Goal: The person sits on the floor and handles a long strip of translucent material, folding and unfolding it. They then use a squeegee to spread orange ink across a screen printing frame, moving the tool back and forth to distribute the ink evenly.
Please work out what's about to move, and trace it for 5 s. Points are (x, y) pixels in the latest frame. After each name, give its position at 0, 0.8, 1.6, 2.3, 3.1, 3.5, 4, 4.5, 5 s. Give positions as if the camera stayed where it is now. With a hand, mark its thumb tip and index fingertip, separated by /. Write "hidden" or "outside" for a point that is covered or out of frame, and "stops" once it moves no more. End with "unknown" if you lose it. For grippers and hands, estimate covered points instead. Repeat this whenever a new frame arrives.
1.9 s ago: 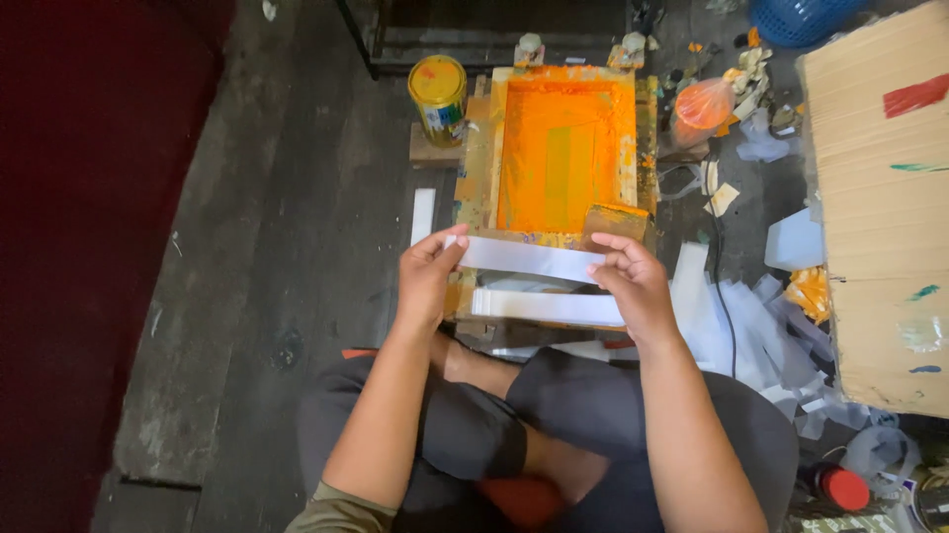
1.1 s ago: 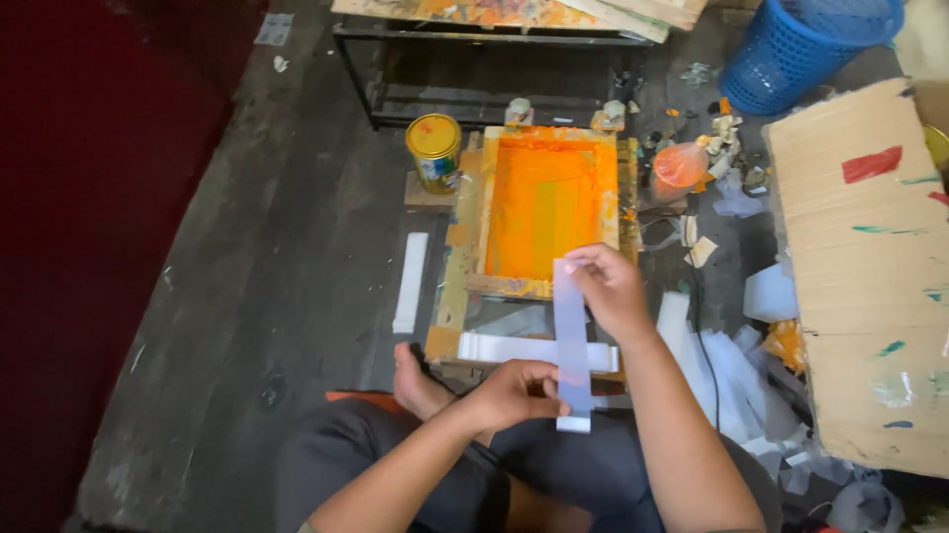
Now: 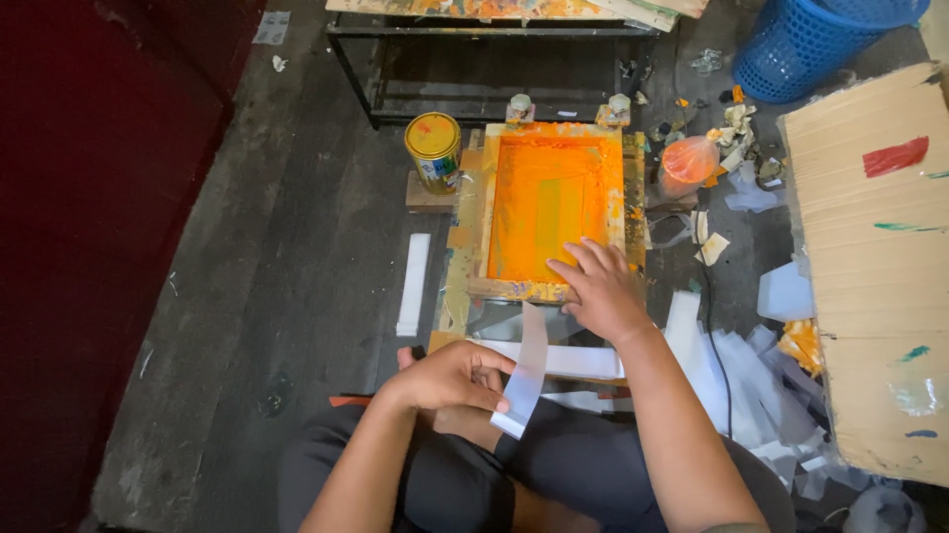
translucent white strip: (528, 370) (525, 368) (527, 295) (529, 280) (541, 275) (546, 275) (546, 277) (541, 288) hidden
wooden squeegee: (601, 266) (603, 260) (622, 228) (622, 221) (621, 222) (621, 223) (620, 226) (613, 240) (596, 276)
orange-inked screen printing frame: (552, 212) (550, 204) (560, 183) (556, 178) (555, 179) (556, 181) (556, 183) (552, 193) (551, 209)
left hand: (507, 415)/(527, 382) (503, 410)/(523, 374) (510, 329)/(511, 306) (548, 351)/(533, 324) (561, 350)/(543, 314) (563, 346)/(545, 307) (563, 343)/(546, 307) (554, 344)/(548, 315) (529, 332)/(530, 309)
right hand: (567, 307)/(551, 265) (569, 290)/(557, 276) (589, 252)/(575, 260) (585, 246)/(575, 255) (583, 247)/(573, 255) (581, 251)/(574, 259) (579, 254)/(574, 260) (570, 271)/(579, 251) (570, 303)/(567, 249)

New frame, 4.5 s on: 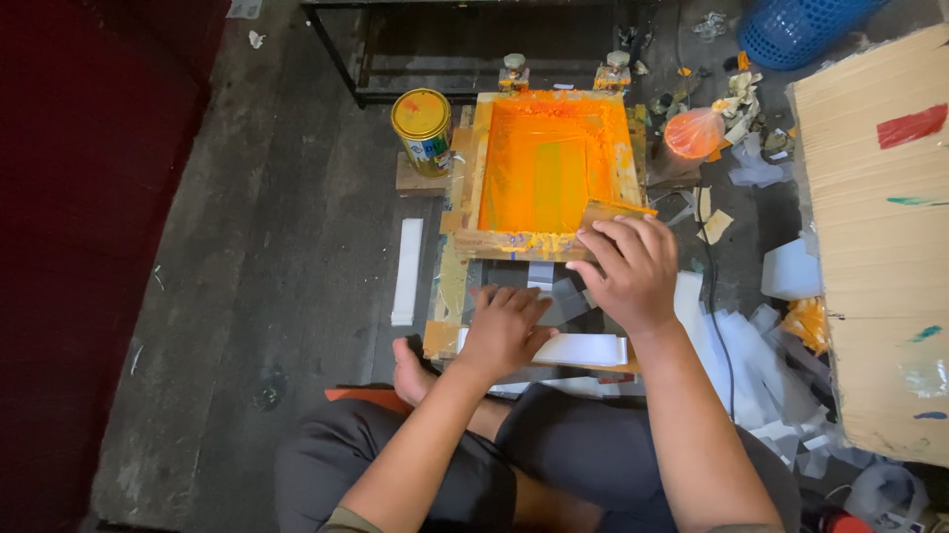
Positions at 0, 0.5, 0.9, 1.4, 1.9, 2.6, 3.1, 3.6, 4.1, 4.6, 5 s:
wooden squeegee: (617, 222) (598, 259) (600, 265) (555, 201) (546, 252) (553, 205) (546, 247) (553, 205) (552, 236) (549, 210) (545, 240)
left hand: (555, 331)/(549, 301) (529, 322)/(529, 298) (511, 296)/(484, 234) (495, 285)/(480, 237) (479, 314)/(470, 266) (495, 276)/(481, 235) (484, 294)/(475, 256) (493, 274)/(482, 232) (485, 282)/(479, 260) (489, 267)/(481, 240) (487, 277)/(478, 245)
right hand: (571, 255)/(581, 235) (571, 288)/(567, 232) (590, 291)/(581, 238) (559, 214)/(542, 191) (547, 265)/(525, 250) (554, 221)/(536, 194) (543, 255)/(532, 246) (553, 223)/(533, 192) (551, 245)/(541, 238) (552, 230)/(531, 196) (543, 251)/(536, 241)

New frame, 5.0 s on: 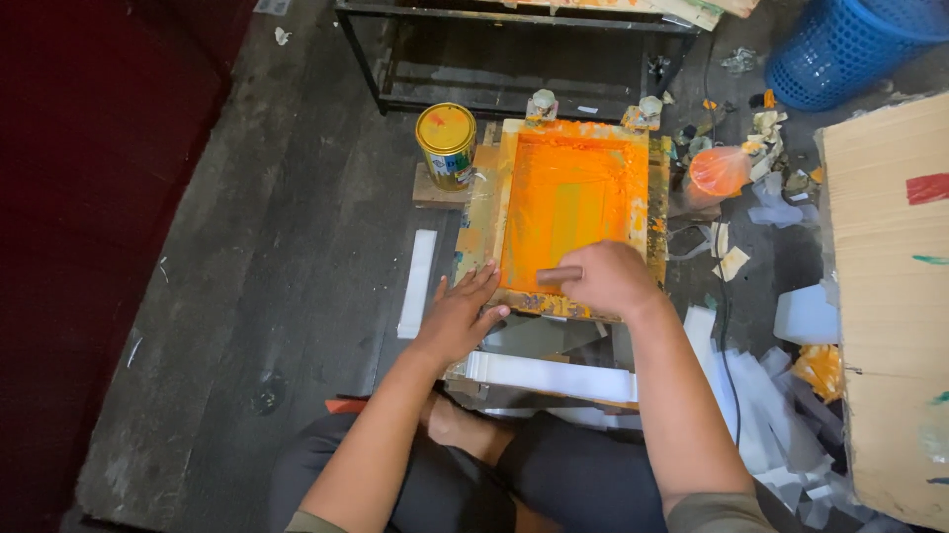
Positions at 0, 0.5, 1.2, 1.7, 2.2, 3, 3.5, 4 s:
wooden squeegee: (569, 274) (573, 239) (572, 262) (577, 252) (577, 252) (565, 288) (581, 234) (568, 290)
left hand: (508, 308)/(500, 273) (511, 302)/(500, 271) (510, 305)/(500, 271) (512, 304)/(500, 271) (498, 326)/(496, 293) (513, 319)/(505, 272) (512, 322)/(500, 277) (503, 337)/(493, 298)
right hand: (567, 285)/(559, 273) (575, 258)/(562, 222) (577, 271)/(565, 266) (572, 268)/(556, 232) (573, 264)/(566, 253) (563, 300)/(552, 283) (577, 250)/(572, 220) (551, 300)/(553, 282)

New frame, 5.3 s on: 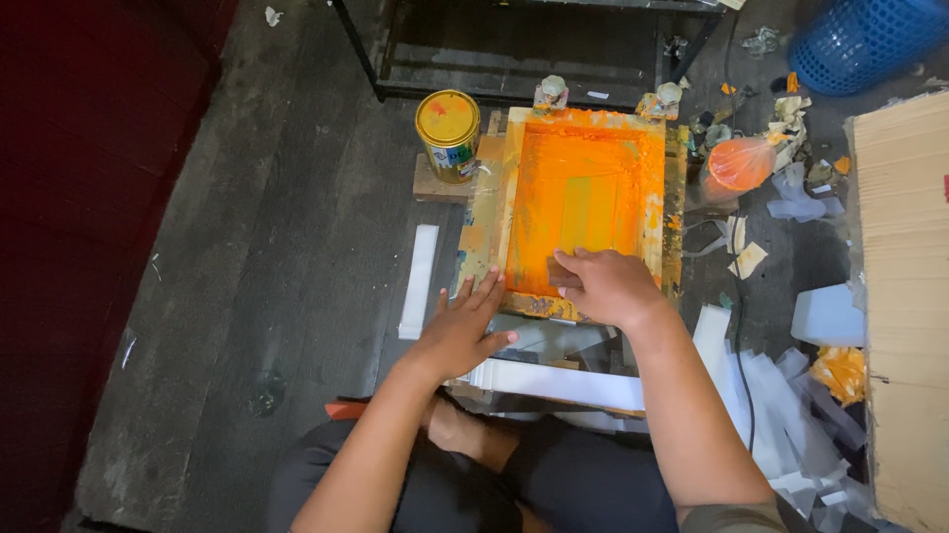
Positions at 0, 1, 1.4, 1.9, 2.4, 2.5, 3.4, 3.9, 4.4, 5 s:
wooden squeegee: (578, 272) (589, 248) (583, 290) (592, 237) (588, 267) (584, 282) (583, 244) (573, 264) (577, 269) (646, 323)
left hand: (517, 335)/(502, 280) (509, 349)/(496, 303) (512, 358)/(496, 303) (515, 352)/(498, 297) (521, 337)/(502, 280) (517, 345)/(500, 288) (507, 353)/(494, 300) (508, 351)/(494, 301) (508, 355)/(494, 305) (506, 345)/(497, 308)
right hand: (563, 288)/(556, 255) (581, 262)/(566, 226) (584, 301)/(562, 284) (590, 251)/(578, 222) (588, 286)/(568, 247) (589, 297)/(576, 285) (580, 263)/(565, 226) (572, 276)/(559, 270) (574, 281)/(555, 253) (656, 342)/(638, 307)

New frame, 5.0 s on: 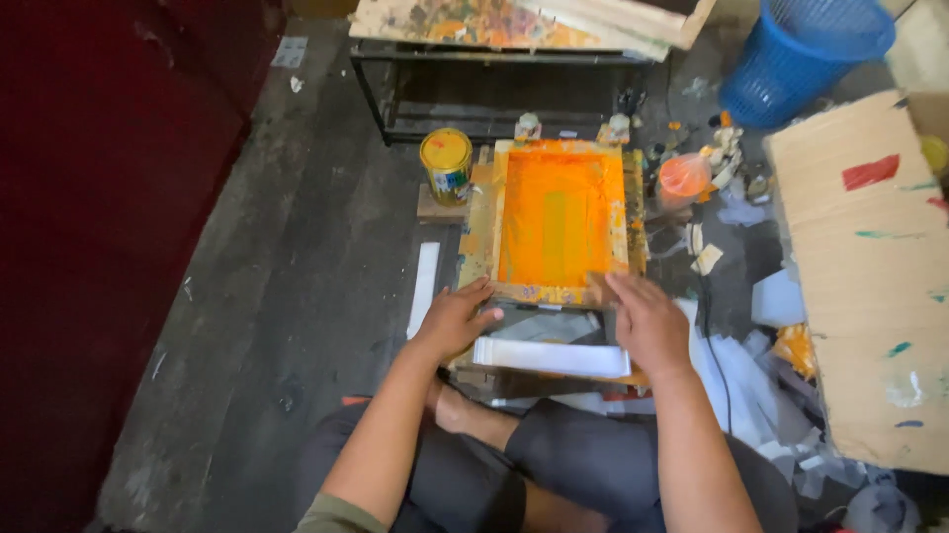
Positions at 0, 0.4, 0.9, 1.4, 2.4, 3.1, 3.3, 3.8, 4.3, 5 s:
wooden squeegee: (615, 290) (602, 284) (604, 280) (605, 274) (615, 271) (624, 248) stops
orange-inked screen printing frame: (558, 224) (558, 224) (558, 224) (559, 222) (560, 219) (561, 208) stops
left hand: (502, 311)/(493, 287) (505, 300)/(500, 282) (510, 298)/(506, 278) (514, 300)/(508, 279) (487, 297)/(489, 257) (508, 298)/(502, 294) (545, 327)/(537, 304) (553, 328)/(549, 308) (539, 332)/(544, 311) (534, 329)/(537, 325)
right hand: (625, 306)/(607, 277) (610, 306)/(588, 283) (589, 309)/(582, 276) (579, 304)/(568, 279) (582, 303)/(580, 290) (587, 278)/(587, 278) (590, 273)/(589, 261) stops

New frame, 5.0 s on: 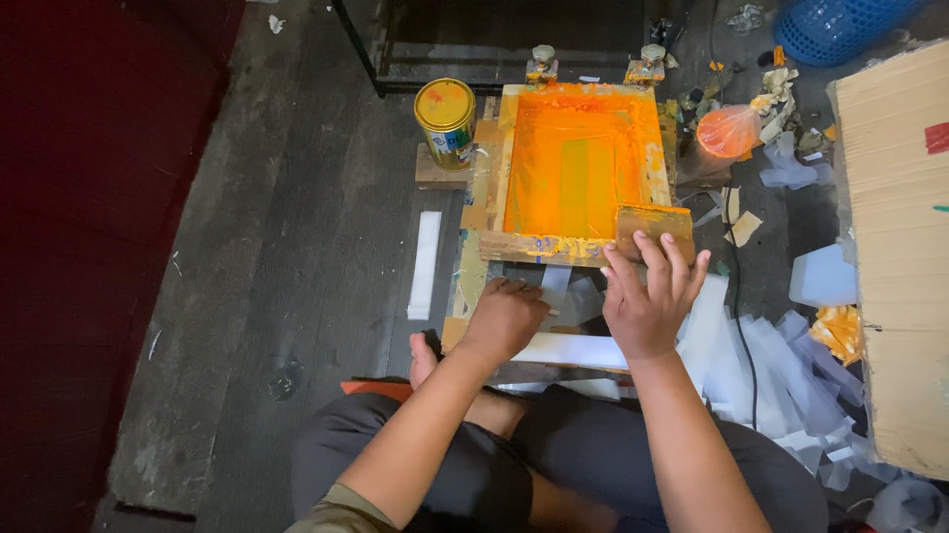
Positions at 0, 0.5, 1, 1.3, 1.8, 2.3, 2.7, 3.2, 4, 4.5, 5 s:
translucent white strip: (555, 281) (569, 293) (546, 301) (562, 313) (595, 311) (607, 313) (568, 296) (507, 275) (507, 270) (498, 270) (452, 312)
wooden squeegee: (654, 232) (651, 235) (640, 254) (636, 265) stops
left hand: (542, 315)/(546, 311) (528, 313)/(539, 307) (485, 282)/(485, 271) (472, 287)/(471, 277) (519, 298)/(516, 286) (547, 323)/(541, 307) (489, 285)/(485, 269) (434, 267)/(425, 256) (431, 264)/(425, 255) (418, 258)/(455, 235) (545, 293)/(547, 273)
right hand: (607, 265)/(607, 253) (605, 266)/(609, 252) (600, 284)/(603, 253) (596, 291)/(596, 257) (551, 320)/(547, 273) (556, 302)/(543, 290) (581, 288)/(566, 277) (583, 282)/(571, 269) (591, 273)/(584, 260) (584, 280)/(575, 265) (543, 310)/(534, 291)

